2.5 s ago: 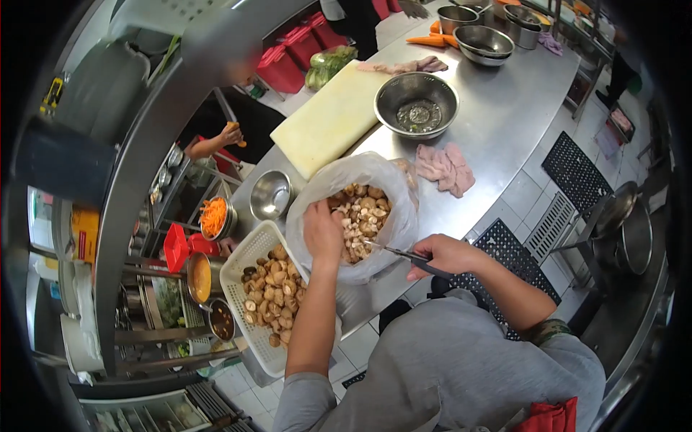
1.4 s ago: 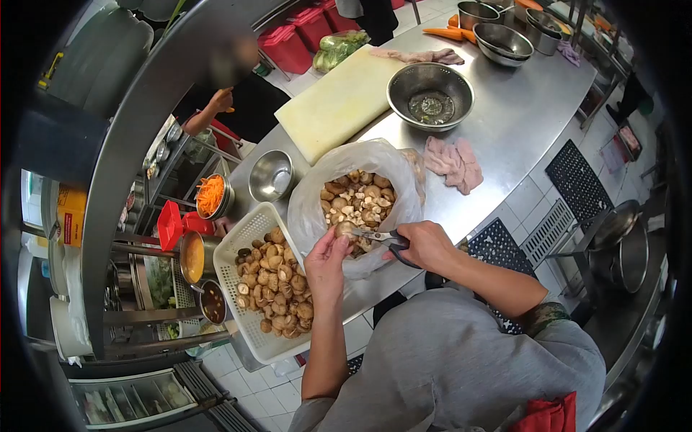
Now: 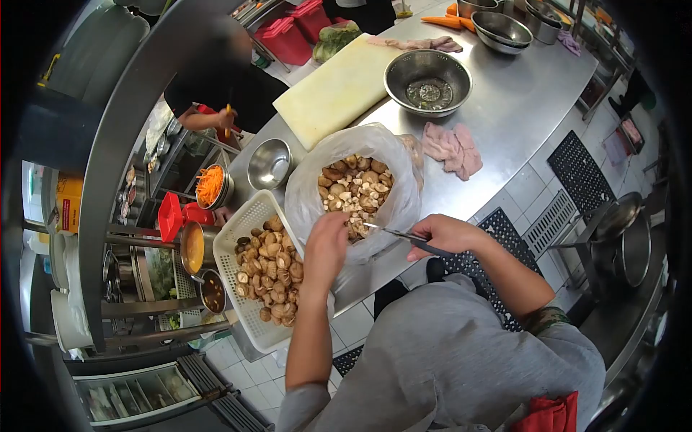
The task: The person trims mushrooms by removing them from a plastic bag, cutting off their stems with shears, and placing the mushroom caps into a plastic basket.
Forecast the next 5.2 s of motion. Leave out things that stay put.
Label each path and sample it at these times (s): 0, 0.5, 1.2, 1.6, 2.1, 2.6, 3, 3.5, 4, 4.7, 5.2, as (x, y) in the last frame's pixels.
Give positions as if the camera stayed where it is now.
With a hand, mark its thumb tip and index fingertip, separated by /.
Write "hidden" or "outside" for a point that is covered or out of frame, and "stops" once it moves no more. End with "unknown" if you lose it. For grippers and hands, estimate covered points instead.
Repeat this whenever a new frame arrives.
black-handled kitchen shears: (411, 238) (415, 233) (379, 230) (392, 226) (393, 248) (395, 251) (408, 236) (399, 233) (388, 229) (387, 234) (392, 249)
brown shiitake mushroom: hidden (336, 212) (337, 228) (336, 224) (344, 226) (296, 245) hidden hidden hidden hidden hidden
brown shiitake mushroom: hidden hidden hidden hidden hidden hidden hidden (349, 216) (350, 227) stops
left hand: (348, 232)/(344, 213) (340, 223)/(324, 206) (342, 240)/(326, 224) (339, 233)/(324, 219) (344, 236)/(331, 220) (295, 253)/(284, 237) (348, 234)/(339, 222) (340, 213)/(341, 212) (344, 226)/(343, 220) (345, 226)/(345, 223) (336, 230)/(335, 221)
right hand: (410, 261)/(424, 251) (411, 260)/(430, 246) (382, 256)/(399, 229) (382, 237)/(394, 250) (381, 269)/(399, 259) (393, 271)/(413, 260) (402, 256)/(415, 252) (401, 257)/(422, 238) (388, 250)/(409, 231) (387, 254)/(408, 239) (380, 271)/(398, 260)

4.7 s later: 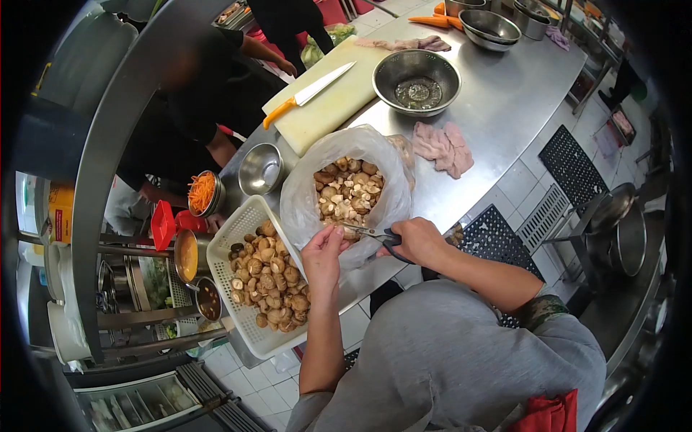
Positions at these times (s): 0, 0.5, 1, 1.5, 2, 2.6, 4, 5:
black-handled kitchen shears: (381, 235) (386, 250) (379, 254) (402, 238) (406, 243) (383, 224) (387, 257) (389, 233)
brown shiitake mushroom: (346, 231) (341, 230) (329, 236) hidden hidden hidden hidden hidden
brown shiitake mushroom: hidden hidden hidden hidden hidden (343, 220) (289, 251) hidden
left hand: (338, 229)/(337, 225) (329, 233)/(327, 224) (316, 242)/(314, 232) (314, 228)/(308, 218) (333, 211)/(325, 200) (337, 220)/(336, 214) (283, 258)/(283, 249) (350, 242)/(336, 218)
right hand: (381, 255)/(401, 239) (375, 272)/(392, 260) (371, 274)/(395, 264) (395, 259)/(409, 256) (399, 265)/(418, 257) (383, 246)/(402, 228) (386, 279)/(402, 263) (388, 265)/(408, 240)

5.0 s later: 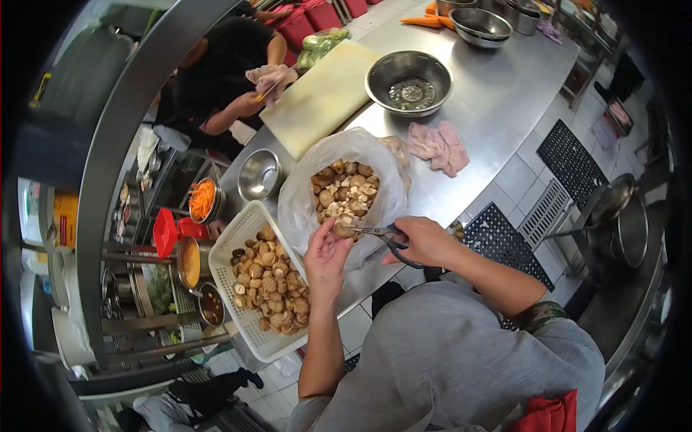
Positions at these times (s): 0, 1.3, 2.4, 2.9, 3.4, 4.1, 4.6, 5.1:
black-handled kitchen shears: (386, 233) (381, 251) (405, 247) (394, 245) (380, 229) (380, 241) stops
brown shiitake mushroom: hidden hidden hidden hidden (338, 223) (329, 230) (335, 232) (325, 230)
left hand: (347, 243)/(333, 220) (332, 245)/(322, 230) (331, 198)/(321, 193) (329, 204)/(320, 193) (332, 232)/(326, 218) (325, 235)/(321, 225) (327, 237)/(323, 230) (318, 235)/(315, 227)
right hand: (385, 265)/(405, 239) (370, 271)/(389, 262) (398, 267)/(418, 259) (391, 266)/(408, 256) (380, 253)/(401, 233) (372, 265)/(396, 253) (367, 265)/(384, 263) (370, 256)/(385, 264)

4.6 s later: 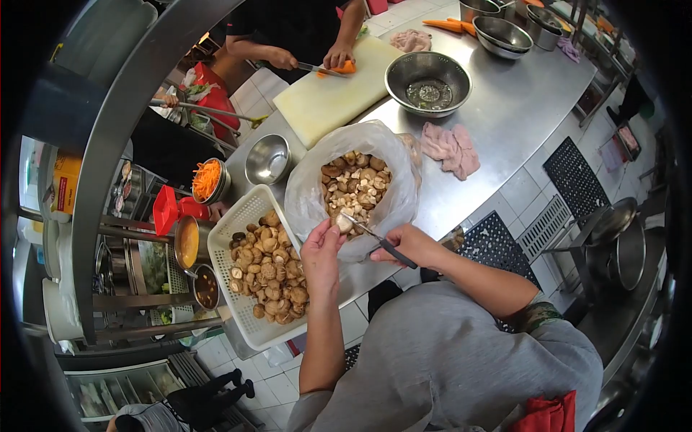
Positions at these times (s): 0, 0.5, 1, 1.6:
black-handled kitchen shears: (383, 242) (388, 240) (385, 245) (414, 215)
left hand: (335, 227)/(331, 220) (325, 225)/(322, 216) (328, 229)/(325, 219) (318, 212)/(308, 203)
right hand: (372, 259)/(389, 258) (376, 250)/(390, 259) (373, 265)/(391, 259) (407, 233)/(420, 235)

